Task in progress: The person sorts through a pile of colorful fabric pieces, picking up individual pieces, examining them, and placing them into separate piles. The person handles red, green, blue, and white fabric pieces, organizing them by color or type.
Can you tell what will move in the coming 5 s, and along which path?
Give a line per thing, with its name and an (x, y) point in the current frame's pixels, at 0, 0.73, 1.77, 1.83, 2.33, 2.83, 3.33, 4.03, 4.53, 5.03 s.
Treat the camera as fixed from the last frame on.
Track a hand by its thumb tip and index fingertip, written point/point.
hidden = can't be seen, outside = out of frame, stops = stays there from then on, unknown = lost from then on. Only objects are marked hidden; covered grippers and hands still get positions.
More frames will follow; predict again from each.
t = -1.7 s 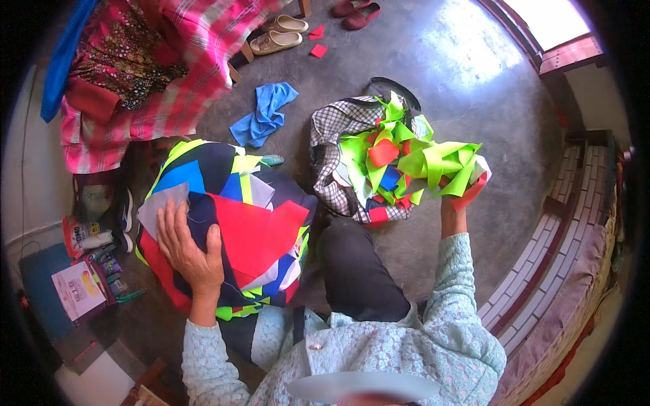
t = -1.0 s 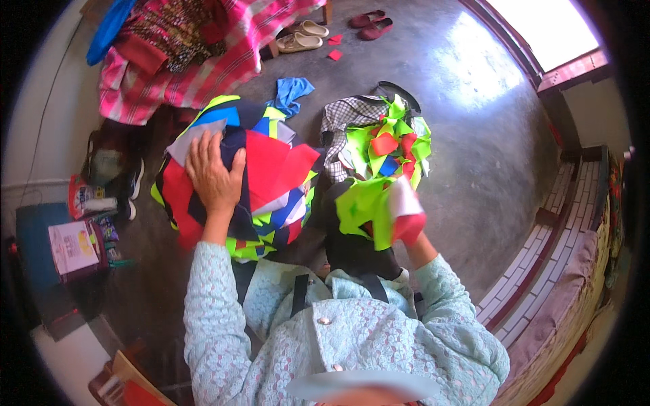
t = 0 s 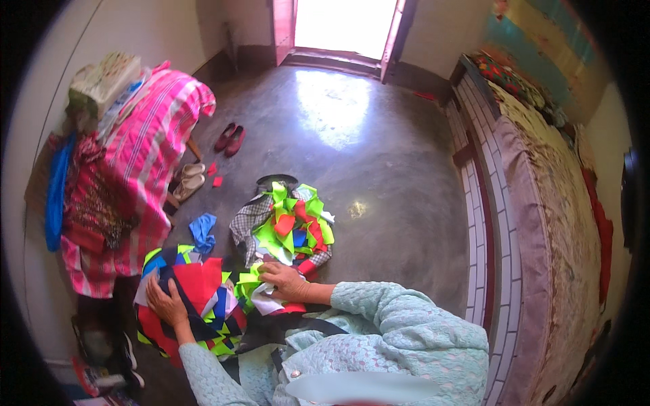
large neon green fabric piece: (247, 286) (253, 275) (253, 280) (253, 280) (253, 282) (267, 278) (270, 275) (268, 276) (267, 277) (262, 281)
white fabric piece: (266, 300) (263, 302) (271, 295) (270, 295) (270, 299) (286, 303) (287, 301) (285, 302) (283, 303) (279, 305)
long red fabric piece: (291, 308) (285, 309) (294, 304) (293, 304) (295, 307) (312, 311) (309, 309) (307, 311) (305, 311) (300, 312)
left hand: (168, 281)/(151, 276) (253, 297)/(253, 278) (245, 295)/(233, 285) (246, 293)/(235, 281) (175, 283)/(162, 273) (173, 277)/(155, 271) stops
right hand: (267, 294)/(261, 279) (262, 292)/(254, 278) (269, 288)/(266, 266) (269, 288)/(266, 266) (269, 290)/(270, 273) (288, 300)/(278, 274) (288, 297)/(279, 270) (286, 295)/(278, 271) (285, 294)/(277, 273) (281, 298)/(271, 276)

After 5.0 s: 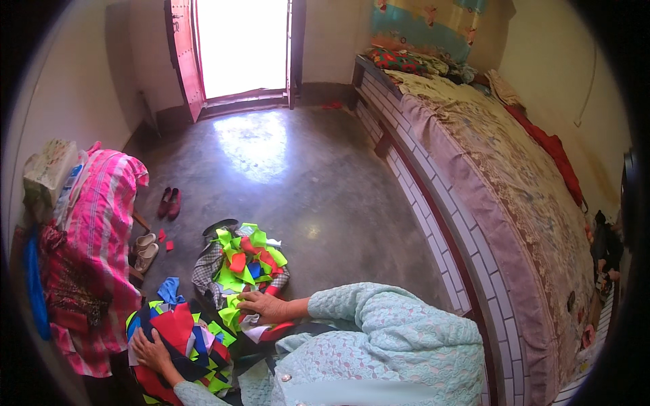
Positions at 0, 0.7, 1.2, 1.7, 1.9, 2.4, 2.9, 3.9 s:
large neon green fabric piece: (231, 313) (231, 312) (235, 313) (235, 307) (237, 307) (230, 316) (223, 319) (127, 321)
white fabric piece: (254, 330) (256, 330) (260, 327) (262, 326) (261, 326) (261, 326) (265, 322) (266, 315)
long red fabric piece: (275, 331) (278, 331) (283, 329) (282, 328) (282, 327) (281, 327) (283, 323) (284, 318)
left hand: (153, 333)/(138, 330) (154, 333)/(139, 331) (152, 332)/(133, 330) (232, 317)/(226, 301) (232, 315)/(230, 306) (208, 317)/(211, 319) (191, 328)/(193, 327) (102, 343)/(106, 337)
right hand: (254, 324)/(237, 306) (256, 322)/(239, 305) (258, 320)/(243, 302) (258, 319)/(243, 301) (258, 319)/(243, 299) (256, 317)/(240, 297) (257, 312)/(248, 299) (259, 307)/(251, 297)

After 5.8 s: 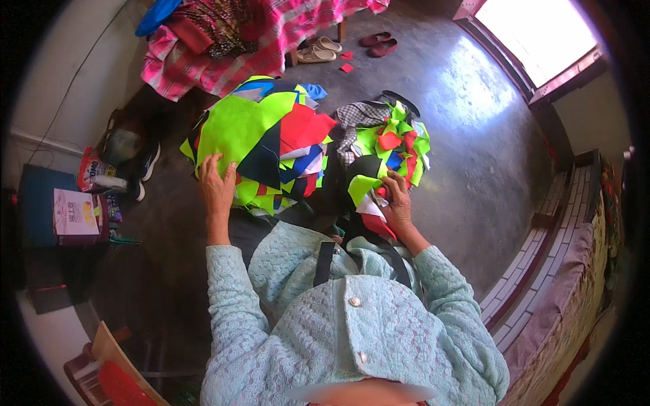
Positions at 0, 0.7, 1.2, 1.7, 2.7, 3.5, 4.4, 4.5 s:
long neon green fabric strip: (363, 187) (374, 182) (372, 181) (360, 158) (244, 79) (245, 144) (258, 131) (258, 131)
left hand: (232, 166)/(218, 154) (375, 188)/(370, 175) (370, 190)/(367, 178) (331, 156)/(332, 156) (216, 90)/(228, 78) (203, 188)/(200, 183) (371, 218)/(370, 197) (368, 217)/(371, 199)

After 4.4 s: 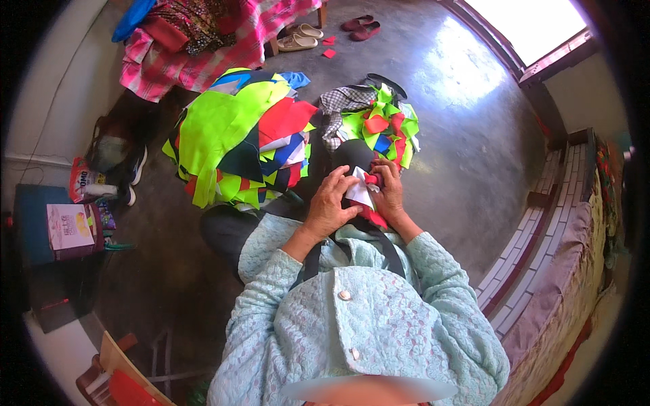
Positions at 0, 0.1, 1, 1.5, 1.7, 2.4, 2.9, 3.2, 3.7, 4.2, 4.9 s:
white fabric piece: (359, 190) (359, 193) (343, 167) (335, 169) (316, 168) (295, 96) (230, 97) (232, 89) (224, 97) stops
long red fabric piece: (372, 216) (376, 216) (351, 183) (348, 183) (346, 180) (345, 177) (349, 177) (349, 177) (349, 177) (351, 179) (307, 165)
small neon green fabric piece: hidden hidden (371, 208) (370, 205) (370, 205) (372, 205) (373, 204) (372, 205) (371, 205) (372, 205) (370, 194)
left hand: (359, 204)/(356, 183) (356, 203)/(358, 185) (331, 178)/(331, 173) (321, 173)/(325, 170) (301, 166)/(304, 160) (267, 88)/(277, 83) (213, 92)/(199, 92) (238, 100)/(223, 87) (328, 148)/(326, 130) (349, 179)/(340, 162) (307, 162)/(307, 157)

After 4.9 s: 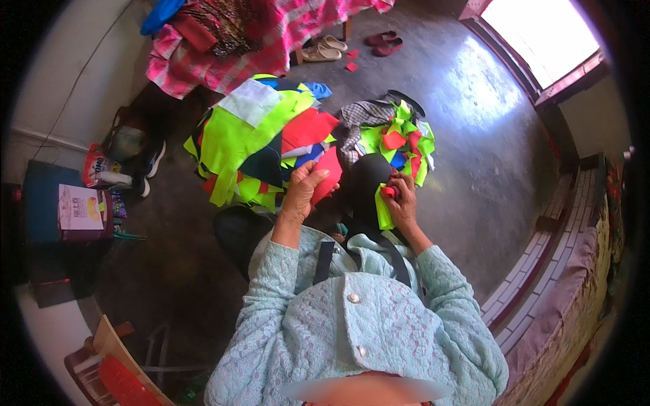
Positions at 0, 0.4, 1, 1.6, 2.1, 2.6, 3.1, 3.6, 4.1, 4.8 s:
long red fabric piece: (326, 175) (307, 151) (265, 141) (259, 145) stops
small neon green fabric piece: (384, 208) (385, 208) (385, 208) (385, 208) (385, 207) (388, 206) (388, 204) (374, 200) (298, 157) (217, 128)
small red fabric scrap: (389, 191) (391, 190) (394, 188) (395, 189) (394, 190) (402, 188) (413, 188) (405, 183) stops
left hand: (326, 172)/(327, 167) (319, 146)/(315, 137) (257, 153)/(245, 135) (246, 149)/(232, 133) (289, 145)/(281, 123) (378, 198)/(374, 182) (377, 209)/(377, 198) (352, 194)/(352, 191) (296, 161)/(299, 157) (197, 136)/(196, 134)
right hand: (383, 192)/(391, 184) (385, 191)/(393, 184) (387, 192)/(393, 184) (387, 192)/(394, 184) (388, 191)/(394, 181) (393, 186)/(395, 181) (417, 181)/(414, 180) (399, 185)/(399, 181) stops

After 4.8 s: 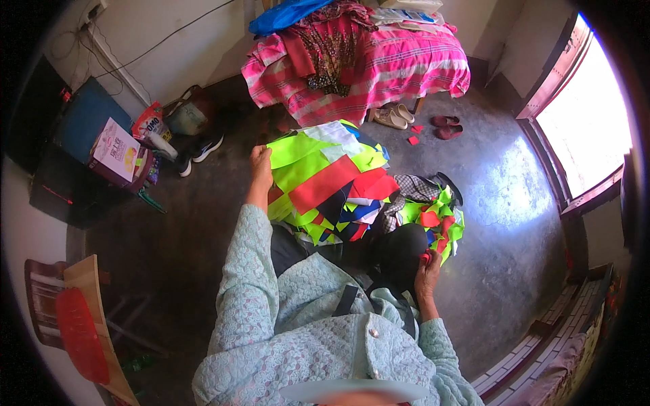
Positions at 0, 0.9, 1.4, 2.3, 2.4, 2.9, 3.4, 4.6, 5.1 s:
maroon fabric piece: hidden hidden hidden (422, 255) (419, 256) (404, 263) (407, 260) (378, 233) (350, 158)
small red fabric scrap: (426, 258) (431, 258) (441, 268) (397, 285) (400, 283) (389, 281) stops
gray fabric piece: hidden hidden hidden (435, 269) (435, 269) hidden hidden (402, 264) (401, 264)
left hand: (269, 148)/(268, 146) (311, 173)/(304, 162) (371, 252)/(372, 246) (385, 266)/(388, 259) (392, 276)/(394, 262) (373, 276)/(379, 269) (402, 259)/(399, 246) (383, 211)/(389, 205) (340, 149)/(338, 122)
right hand: (422, 256)/(429, 251) (424, 255)/(429, 253) (456, 268)/(450, 262) (387, 293)/(400, 261) (388, 291)/(404, 257) (418, 262)/(429, 255) (405, 264)/(421, 253) (405, 260)/(425, 243) (406, 260)/(425, 242)

